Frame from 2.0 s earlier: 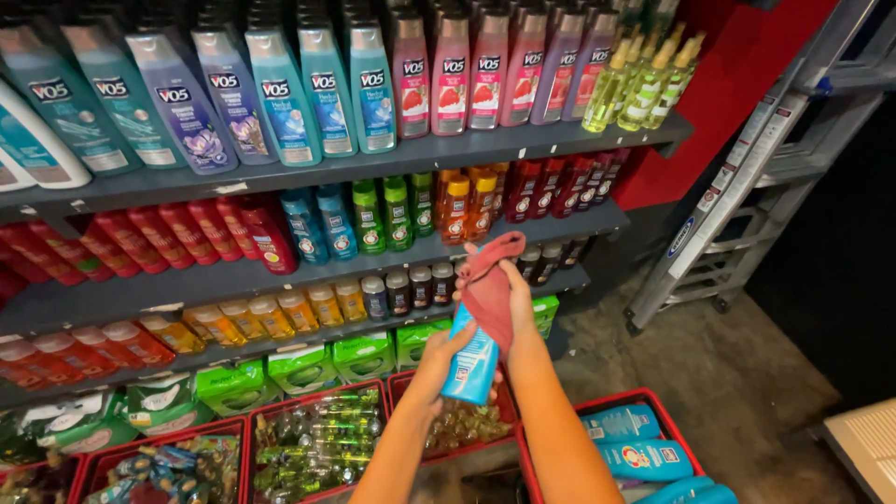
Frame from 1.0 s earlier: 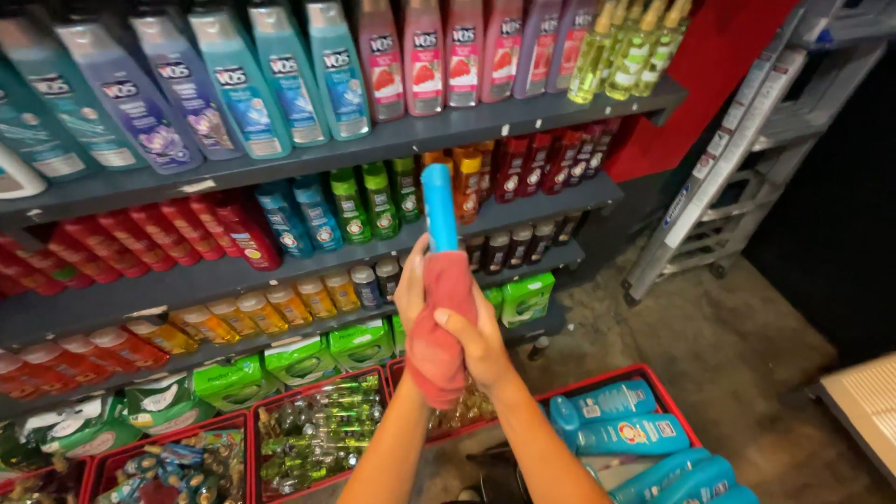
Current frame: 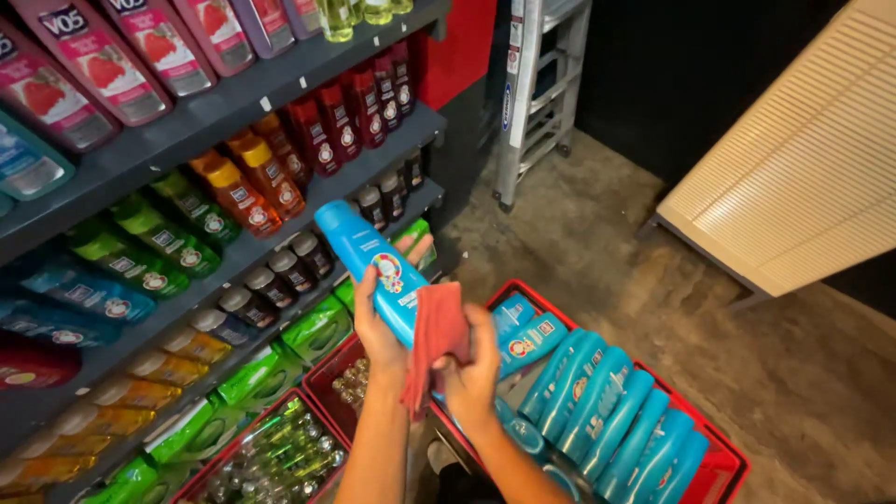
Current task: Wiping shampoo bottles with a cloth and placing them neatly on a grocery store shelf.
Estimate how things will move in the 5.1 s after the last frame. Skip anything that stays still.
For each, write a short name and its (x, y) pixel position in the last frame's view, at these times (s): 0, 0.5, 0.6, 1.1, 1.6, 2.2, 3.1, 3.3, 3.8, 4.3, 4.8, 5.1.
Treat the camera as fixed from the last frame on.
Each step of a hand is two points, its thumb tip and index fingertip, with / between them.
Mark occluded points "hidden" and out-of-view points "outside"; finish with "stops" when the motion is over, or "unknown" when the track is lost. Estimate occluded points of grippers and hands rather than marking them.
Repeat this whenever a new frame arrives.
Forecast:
red cloth: (437, 336) (406, 377) (397, 377) (450, 398) (448, 340) (306, 251) outside outside outside outside outside (126, 82)
blue hair-care bottle: (378, 273) (380, 306) (379, 310) (420, 383) (367, 404) (174, 205) outside outside outside outside outside outside
left hand: (371, 270)/(386, 239) (384, 319)/(389, 290) (376, 333)/(386, 305) (424, 394)/(411, 363) (387, 382)/(390, 351) (280, 225)/(253, 216) outside outside outside outside outside (14, 14)/(107, 34)
right hand: (434, 360)/(462, 308) (376, 348)/(398, 323) (360, 351)/(391, 318) (457, 357)/(452, 387) (423, 312)/(441, 296) (301, 212)/(316, 248) outside outside outside outside outside (126, 0)/outside

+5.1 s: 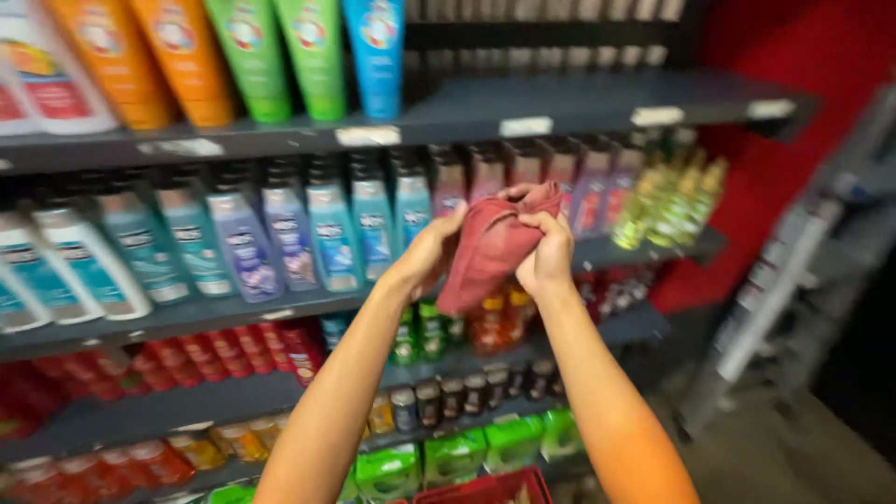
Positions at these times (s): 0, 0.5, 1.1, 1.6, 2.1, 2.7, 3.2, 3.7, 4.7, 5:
red cloth: (490, 245) (665, 444) outside outside outside outside outside outside outside hidden
left hand: (467, 200)/(493, 213) (683, 416)/(682, 404) outside outside outside outside outside outside outside outside
right hand: (523, 204)/(531, 180) (734, 437)/(719, 427) outside outside outside outside outside outside outside unknown

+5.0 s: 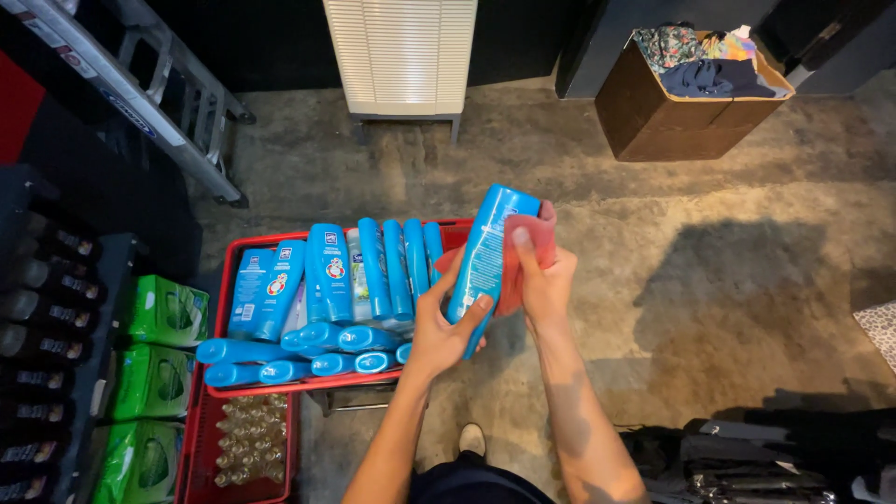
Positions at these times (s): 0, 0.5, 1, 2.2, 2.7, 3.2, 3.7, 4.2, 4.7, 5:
red cloth: (521, 256) (495, 249) (535, 243) (396, 308) (391, 336) (398, 334) (404, 341) (427, 344) (426, 327) (447, 300)
blue hair-care bottle: (487, 262) (448, 261) (434, 274) (378, 245) (390, 270) (391, 269) (374, 258) (335, 284) (337, 268) (353, 251)
left hand: (491, 297)/(468, 245) (476, 305)/(458, 254) (454, 305)/(473, 270) (467, 275)/(495, 259) (490, 269)/(513, 247) (500, 272)/(518, 290) (474, 274)/(510, 224) (408, 273)/(490, 287) (429, 283)/(480, 280) (437, 275)/(476, 261)
right hand: (511, 220)/(517, 248) (453, 245)/(500, 226) (552, 230)/(543, 228) (348, 301)/(432, 295) (370, 337)/(393, 331) (378, 329)/(426, 324) (393, 323)/(423, 322) (437, 321)/(462, 321) (443, 305)/(449, 302) (456, 278)/(461, 274)

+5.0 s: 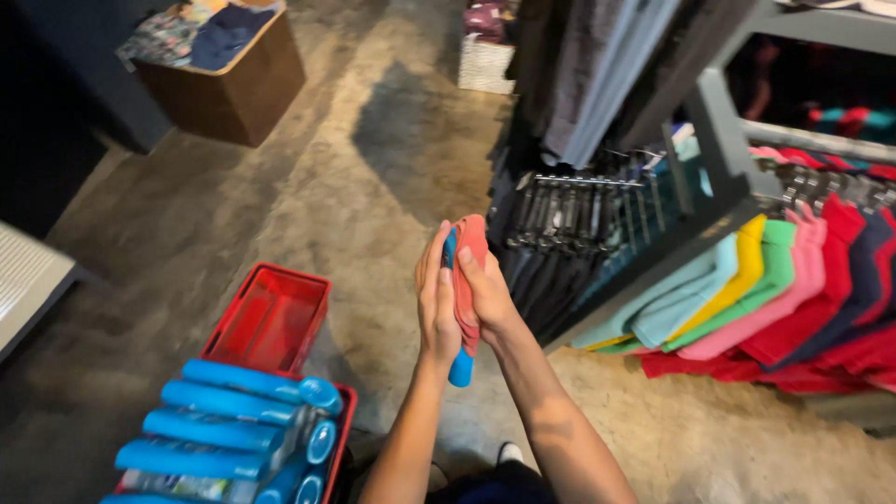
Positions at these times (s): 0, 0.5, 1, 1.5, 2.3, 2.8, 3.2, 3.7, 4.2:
red cloth: (469, 276) (413, 197) (317, 193) (256, 367) outside hidden hidden hidden hidden
blue hair-care bottle: (454, 294) (404, 235) (352, 254) (286, 400) outside hidden hidden hidden hidden
left hand: (446, 270)/(448, 229) (432, 274)/(386, 268) (398, 280)/(371, 290) (293, 459)/(292, 422) outside unknown
right hand: (458, 254)/(448, 253) (399, 177)/(403, 175) (286, 179)/(297, 174) (231, 342)/(212, 372) outside unknown

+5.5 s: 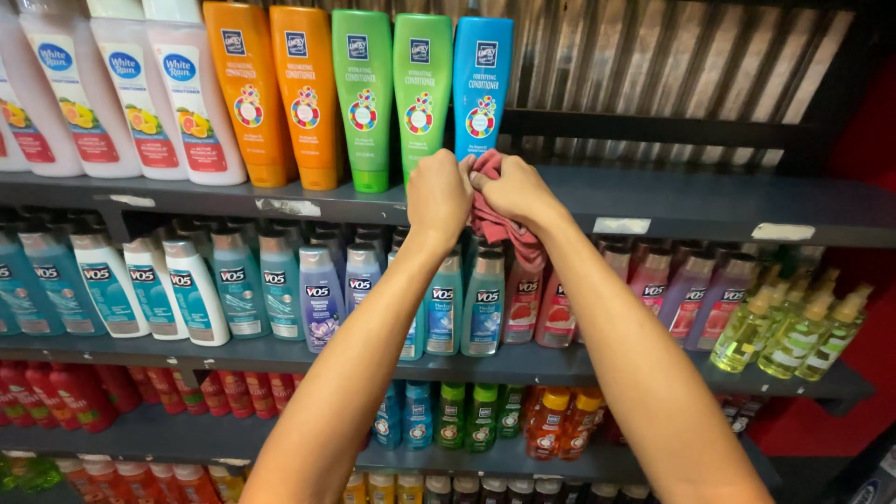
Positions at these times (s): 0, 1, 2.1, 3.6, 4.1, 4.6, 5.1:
red cloth: (501, 217) (591, 272) outside outside outside outside outside
blue hair-care bottle: (482, 98) (472, 116) hidden hidden hidden hidden hidden
left hand: (470, 159)/(452, 179) (569, 285)/(543, 254) outside outside outside outside outside
right hand: (471, 182)/(478, 189) (638, 238)/(619, 218) unknown

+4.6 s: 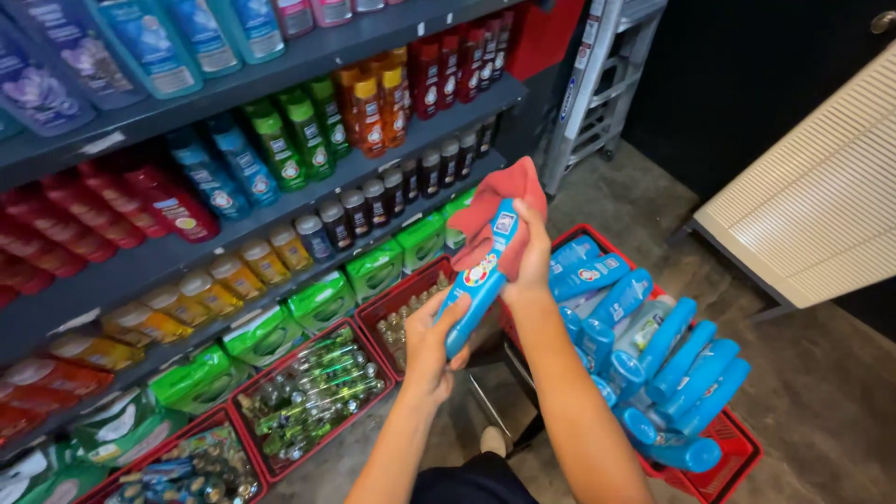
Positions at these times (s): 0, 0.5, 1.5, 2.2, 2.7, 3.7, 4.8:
red cloth: (501, 210) (452, 227) (405, 260) (401, 263) (413, 230) (462, 179) (472, 215)
blue hair-care bottle: (480, 276) (455, 256) (372, 214) (366, 199) (404, 212) (433, 241) (449, 269)
left hand: (465, 298)/(465, 283) (398, 275)/(404, 262) (357, 169)/(387, 196) (358, 191)/(378, 176) (349, 232)/(410, 193) (431, 302)/(406, 261) (404, 300)/(432, 331)
right hand: (525, 200)/(512, 203) (468, 228)/(486, 207) (403, 289)/(415, 252) (386, 290)/(410, 226) (373, 241)/(427, 190) (450, 161)/(474, 165) (508, 187)/(486, 180)

